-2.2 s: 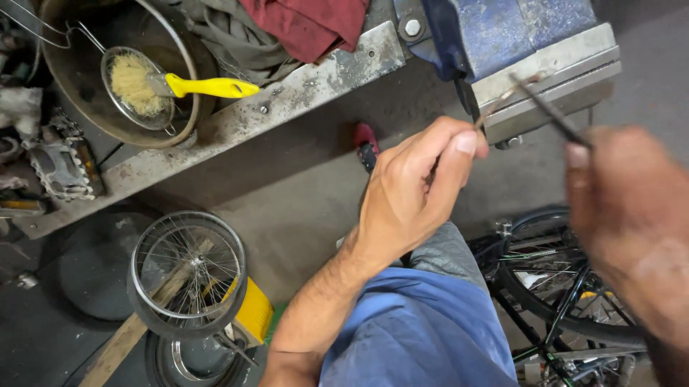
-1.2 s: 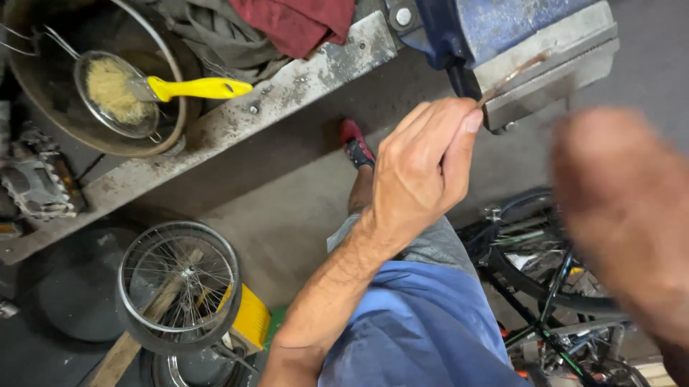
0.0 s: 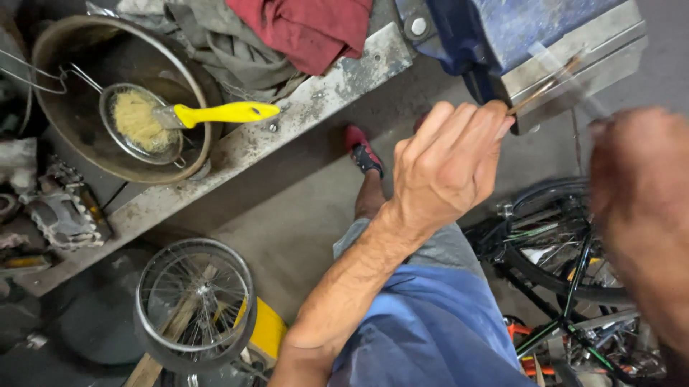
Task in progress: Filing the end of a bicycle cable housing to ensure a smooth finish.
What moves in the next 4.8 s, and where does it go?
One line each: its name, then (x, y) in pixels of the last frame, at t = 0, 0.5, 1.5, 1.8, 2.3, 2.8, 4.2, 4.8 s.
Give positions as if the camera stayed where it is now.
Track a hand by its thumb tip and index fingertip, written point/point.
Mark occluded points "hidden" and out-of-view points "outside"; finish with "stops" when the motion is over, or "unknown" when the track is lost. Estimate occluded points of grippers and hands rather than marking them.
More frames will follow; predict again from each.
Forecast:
curved metal brake cable guide tube: (541, 88) (535, 88) (528, 91) (531, 95) (524, 94) (507, 88) (521, 114) (518, 121)
black-handled knife: (590, 105) (588, 90) (554, 112) (545, 121) (528, 139) (515, 130) hidden (513, 149)
left hand: (497, 119)/(494, 122) (494, 117)/(491, 118) (492, 115)/(487, 116) (480, 112)/(484, 112) (470, 116)/(479, 118) (488, 127)/(495, 148) (514, 151)/(541, 172) (506, 156)/(530, 175)
right hand: (589, 146)/(607, 169) (586, 127)/(603, 154) (552, 156)/(572, 159) (554, 169)/(555, 189) (567, 152)/(584, 156) (542, 141)/(565, 153) (574, 165)/(571, 178) (567, 152)/(571, 165)

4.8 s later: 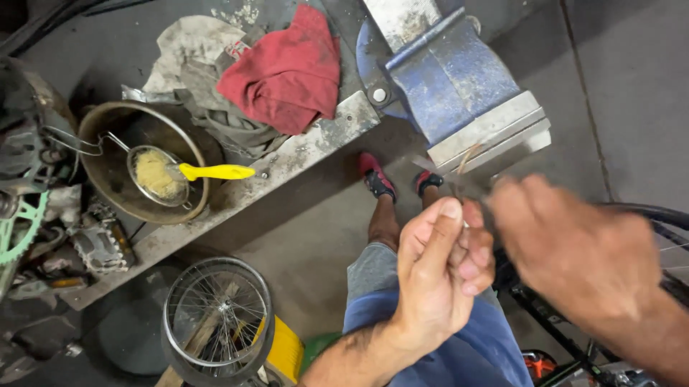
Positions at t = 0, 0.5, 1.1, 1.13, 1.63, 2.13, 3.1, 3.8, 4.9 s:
curved metal brake cable guide tube: (461, 172) (454, 170) (450, 172) (450, 172) (449, 173) (457, 170) (453, 172) (453, 172) (502, 184)
black-handled knife: (474, 190) (475, 182) (494, 172) (495, 171) (512, 162) (524, 171) (521, 186) (528, 174) (540, 189)
left hand: (451, 203)/(474, 221) (447, 205)/(471, 223) (445, 208)/(469, 219) (444, 208)/(468, 219) (439, 203)/(458, 210) (429, 200)/(441, 199) (391, 179)/(414, 181) (393, 170)/(408, 181) (472, 217)/(470, 210)
right hand: (522, 195)/(527, 207) (520, 184)/(540, 208) (509, 202)/(520, 206) (517, 192)/(535, 200) (521, 184)/(537, 199) (535, 188)/(549, 196) (538, 190)/(550, 189) (555, 175)/(559, 168) (501, 222)/(495, 198)

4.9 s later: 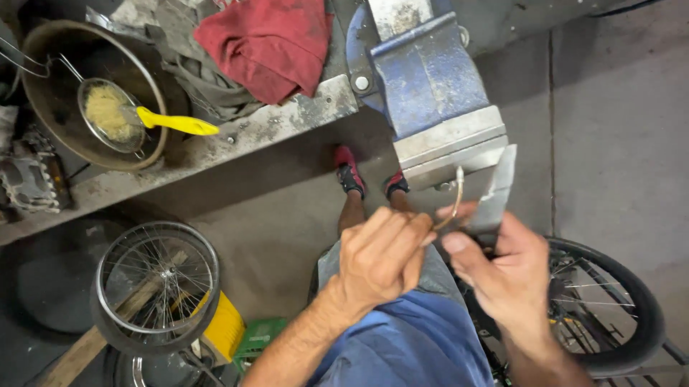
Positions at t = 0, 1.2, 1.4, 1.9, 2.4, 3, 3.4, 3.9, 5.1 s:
curved metal brake cable guide tube: (458, 202) (421, 158) (427, 156) (424, 155) (422, 154) (421, 151) (418, 156) (417, 166) (412, 165)
black-handled knife: (490, 215) (510, 186) (512, 191) (485, 203) (492, 170) (479, 174) (480, 163) (475, 182) (442, 198)
left hand: (425, 227)/(426, 220) (395, 180)/(395, 175) (382, 169)/(395, 173) (377, 168)/(383, 197) (389, 185)/(392, 222) (386, 183)/(394, 209) (362, 193)/(376, 192) (382, 178)/(366, 196) (391, 184)/(404, 191)
right hand: (451, 238)/(450, 215) (519, 197)/(525, 186) (519, 199)/(517, 193) (497, 197)/(519, 211) (527, 193)/(526, 193) (506, 182)/(527, 199) (559, 215)/(512, 195) (548, 191)/(508, 178) (465, 194)/(483, 197)

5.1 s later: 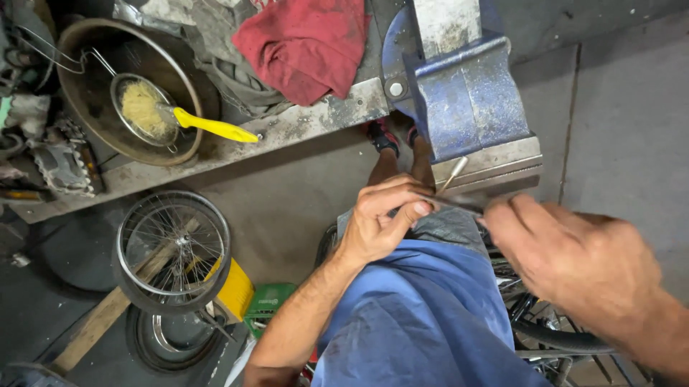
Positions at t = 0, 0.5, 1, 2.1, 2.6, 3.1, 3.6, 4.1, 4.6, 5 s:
curved metal brake cable guide tube: (447, 183) (446, 181) (448, 184) (391, 151) (334, 173) (375, 220) (477, 247) (452, 334) outside outside
black-handled knife: (469, 210) (471, 210) (484, 219) (613, 122) outside outside stops
stained cream rag: hidden hidden hidden hidden hidden outside (467, 286) (453, 354) outside outside
left hand: (426, 202)/(435, 205) (423, 198)/(434, 207) (425, 203)/(437, 212) (374, 183)/(384, 183) (342, 202)/(344, 204) (396, 248)/(400, 239) (493, 288)/(493, 279) (462, 355)/(463, 342) outside outside
right hand: (495, 213)/(513, 216) (488, 223)/(514, 224) (496, 223)/(515, 235) (623, 146)/(627, 157) outside outside (504, 230)/(521, 220) (493, 298)/(460, 277) (472, 384)/(470, 373) outside

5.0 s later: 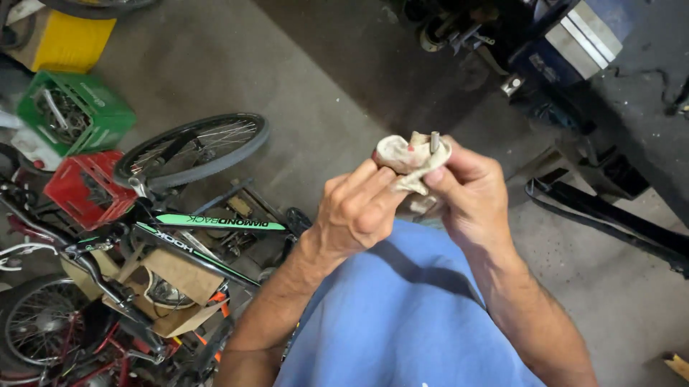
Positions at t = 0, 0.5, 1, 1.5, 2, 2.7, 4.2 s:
curved metal brake cable guide tube: (434, 151) (432, 172) (433, 183) (438, 206) (391, 183) (380, 169) hidden
stained cream rag: (413, 163) (405, 185) (407, 200) (417, 209) (482, 176) (658, 15) outside
left hand: (395, 177)/(407, 188) (386, 203)/(397, 214) (396, 217)/(407, 209) (408, 220)/(418, 222) (382, 202)/(390, 206) (373, 187)/(378, 193) (611, 141)/(594, 151)
right hand: (427, 168)/(421, 160) (419, 191)/(411, 184) (411, 213)/(405, 211) (418, 226)/(419, 218) (499, 156)/(497, 150) (615, 83)/(602, 63) outside/(672, 106)

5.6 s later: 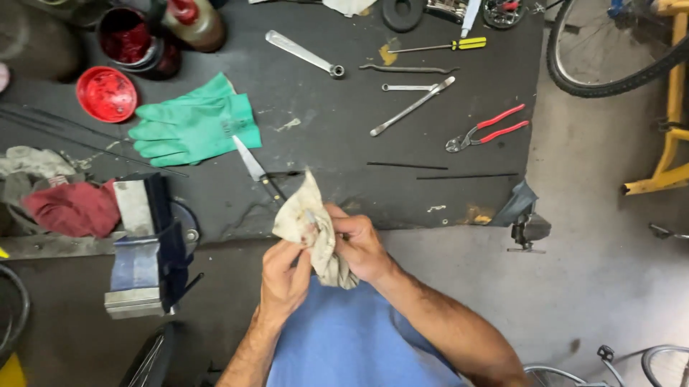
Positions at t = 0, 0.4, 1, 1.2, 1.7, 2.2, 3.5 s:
curved metal brake cable guide tube: (312, 228) (332, 206) (309, 231) (278, 268) (206, 367) outside outside
stained cream rag: (312, 231) (324, 214) (322, 221) (320, 213) (270, 301) (261, 320) (247, 330)
left hand: (311, 247)/(315, 246) (321, 231)/(330, 228) (306, 256)/(308, 256) (271, 288)/(279, 291) outside/(206, 386) outside outside
right hand: (324, 238)/(309, 233) (339, 229)/(323, 227) (328, 229)/(324, 228) (329, 221)/(321, 219) (279, 298)/(263, 295) (273, 322)/(251, 307) (256, 344)/(241, 323)

